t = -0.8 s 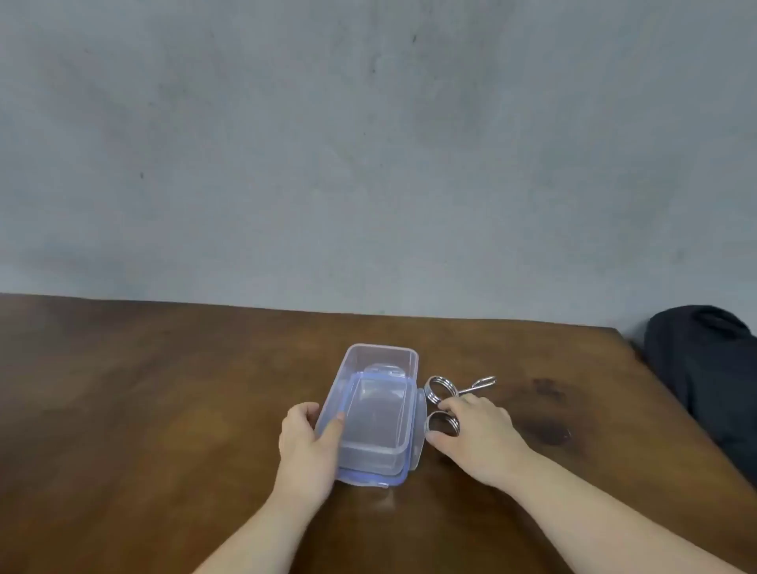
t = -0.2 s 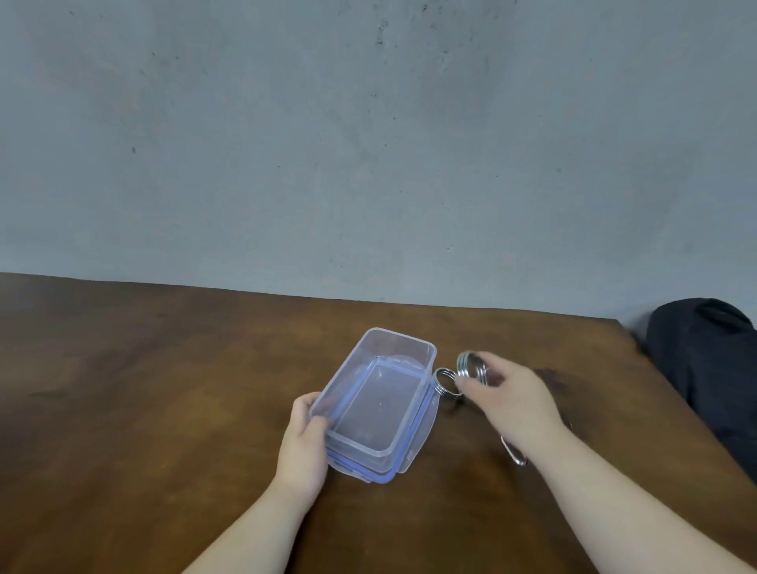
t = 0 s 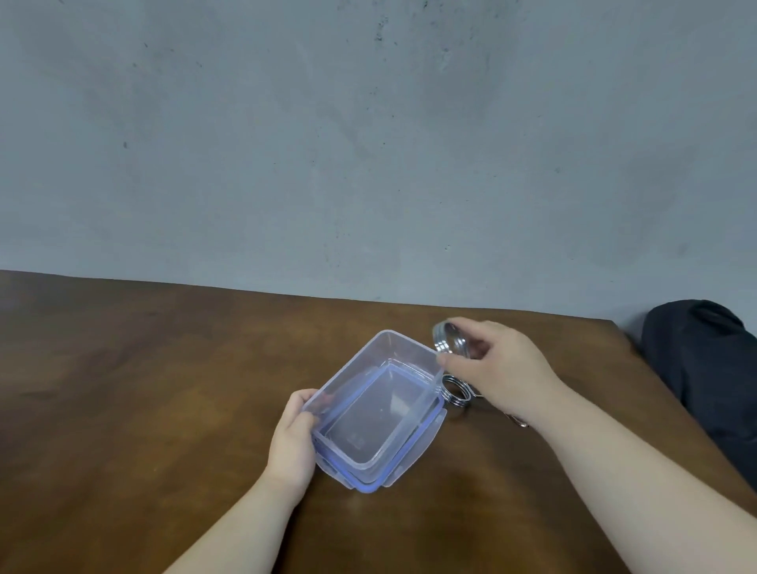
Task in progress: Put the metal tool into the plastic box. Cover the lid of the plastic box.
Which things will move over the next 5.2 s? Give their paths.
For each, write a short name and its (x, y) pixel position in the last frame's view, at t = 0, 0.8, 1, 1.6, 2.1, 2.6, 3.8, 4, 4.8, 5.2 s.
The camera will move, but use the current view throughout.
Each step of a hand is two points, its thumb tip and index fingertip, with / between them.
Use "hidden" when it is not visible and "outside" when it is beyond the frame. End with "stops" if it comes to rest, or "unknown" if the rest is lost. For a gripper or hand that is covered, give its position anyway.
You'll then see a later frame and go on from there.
clear plastic box: (377, 407) (387, 417) (394, 422) (395, 416) (394, 417) (394, 416) (446, 412) stops
clear lid with blue rim: (381, 426) (379, 438) (384, 436) (385, 431) (388, 434) (387, 432) (422, 437) (443, 402) (450, 388) (447, 391)
metal spring clamp: (457, 344) (351, 434) (414, 400) stops
metal spring clamp: (460, 391) (460, 391) (460, 391) (478, 370) (369, 406) (439, 396) stops
left hand: (333, 402)/(332, 406) (326, 395)/(341, 392) (329, 393)/(342, 391) (323, 385)/(330, 389) (323, 387)/(334, 374) (324, 382)/(332, 372) (354, 347)/(358, 377) (385, 325)/(391, 353) (386, 358)/(386, 360) (392, 362)/(393, 357)
right hand: (437, 357)/(436, 331) (346, 451)/(337, 432) (408, 349)/(384, 346) (463, 391)/(457, 356) (362, 433)/(357, 406) (387, 453)/(403, 441) (479, 359)/(473, 394) (511, 345)/(513, 377) (493, 353)/(494, 364) (497, 360)/(486, 362)

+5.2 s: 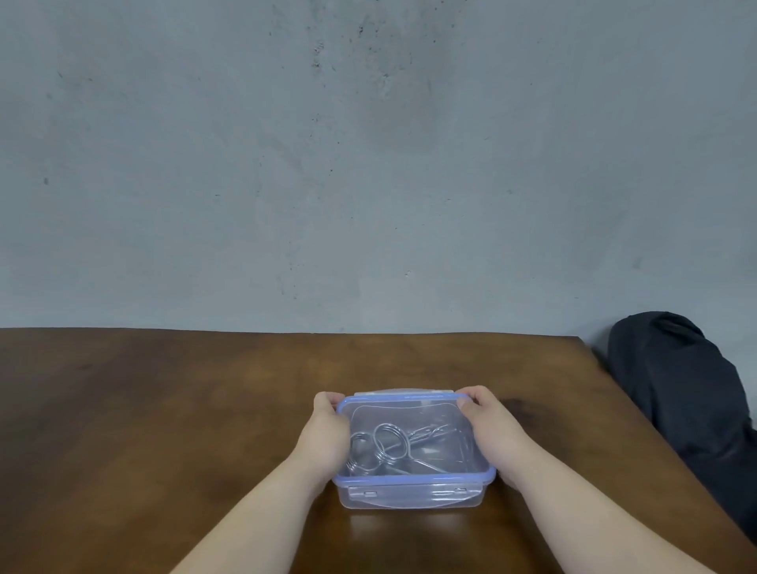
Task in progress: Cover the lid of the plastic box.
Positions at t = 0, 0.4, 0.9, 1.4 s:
left hand: (348, 410)/(349, 404) (355, 422)/(354, 390) (390, 501)/(392, 392) (391, 486)/(387, 389)
right hand: (462, 397)/(450, 400) (455, 416)/(442, 392) (442, 500)/(417, 390) (436, 491)/(419, 399)

